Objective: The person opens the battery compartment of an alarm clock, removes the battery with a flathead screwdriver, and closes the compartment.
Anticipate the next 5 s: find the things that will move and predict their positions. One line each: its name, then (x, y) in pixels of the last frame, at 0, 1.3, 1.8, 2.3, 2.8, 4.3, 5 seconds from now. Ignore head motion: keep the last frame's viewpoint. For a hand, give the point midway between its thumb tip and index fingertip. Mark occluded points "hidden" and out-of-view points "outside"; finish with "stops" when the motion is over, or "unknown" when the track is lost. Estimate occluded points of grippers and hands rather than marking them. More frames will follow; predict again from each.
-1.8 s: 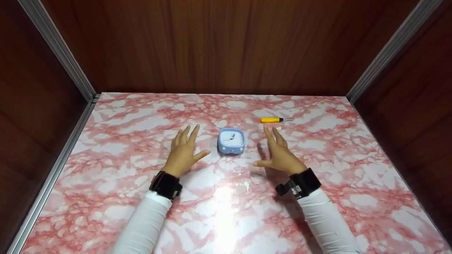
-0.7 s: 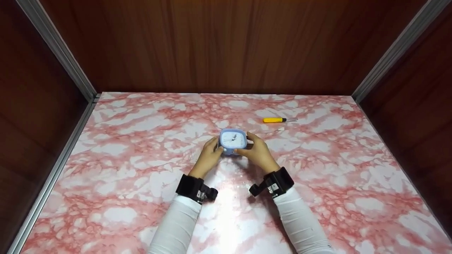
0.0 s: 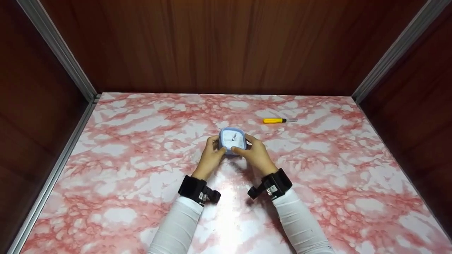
light blue battery cover: hidden hidden hidden hidden (241, 151) (237, 136) (234, 136)
right hand: (240, 140) (240, 133) (238, 137) (243, 134) (241, 133) (246, 136) (247, 132)

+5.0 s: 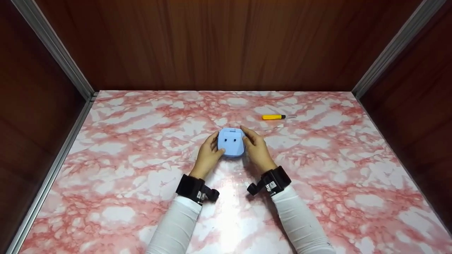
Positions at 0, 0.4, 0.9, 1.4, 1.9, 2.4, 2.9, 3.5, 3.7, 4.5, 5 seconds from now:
right hand: (246, 129) (246, 129) (246, 131) (246, 132) (238, 132) (235, 133) (235, 134) (235, 130) (235, 130) (235, 129) (240, 125)

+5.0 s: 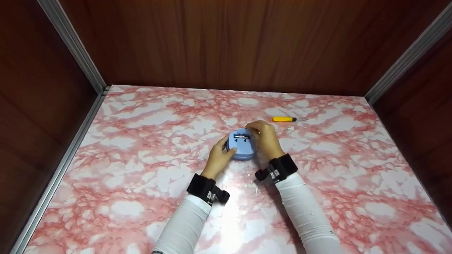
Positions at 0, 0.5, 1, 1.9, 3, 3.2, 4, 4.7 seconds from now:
light blue battery cover: (243, 131) (258, 128) (269, 127) (285, 124) (295, 127) stops
right hand: (251, 126) (265, 123) (277, 122) (290, 125) (304, 121) stops

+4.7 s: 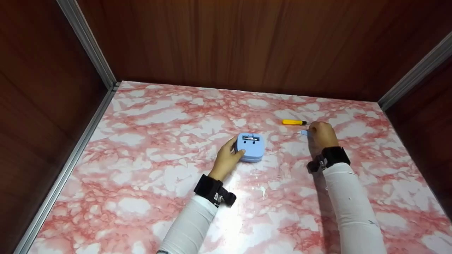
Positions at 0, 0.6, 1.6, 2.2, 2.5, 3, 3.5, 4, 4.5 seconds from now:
yellow-handled flathead screwdriver: (299, 122) (299, 122) (287, 122) (288, 118) (289, 113) (290, 108) (290, 120) (282, 121) (275, 127)
right hand: (314, 128) (312, 124) (285, 120) (286, 115) (290, 106) (291, 104) (304, 104) (305, 107) (298, 113)

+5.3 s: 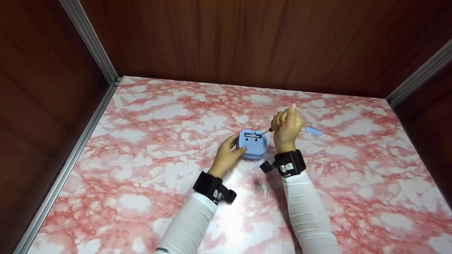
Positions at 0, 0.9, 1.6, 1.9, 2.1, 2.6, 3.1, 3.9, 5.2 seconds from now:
right hand: (293, 114) (287, 114) (304, 113) (304, 113) (305, 113) (305, 114) (302, 113) (293, 114) (307, 117)

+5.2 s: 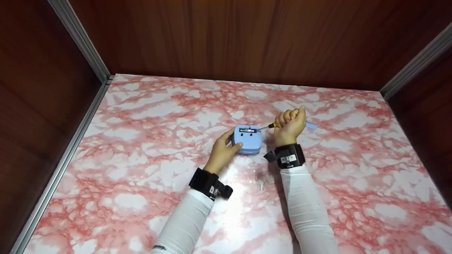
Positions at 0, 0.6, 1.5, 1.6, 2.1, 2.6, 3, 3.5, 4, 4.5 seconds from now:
yellow-handled flathead screwdriver: (276, 124) (276, 124) (271, 123) (270, 123) (266, 124) (276, 123) (279, 125) (273, 123) (263, 120) (267, 118)
right hand: (302, 111) (301, 111) (293, 109) (291, 109) (282, 109) (301, 110) (304, 113) (295, 107) (273, 100) (281, 97)

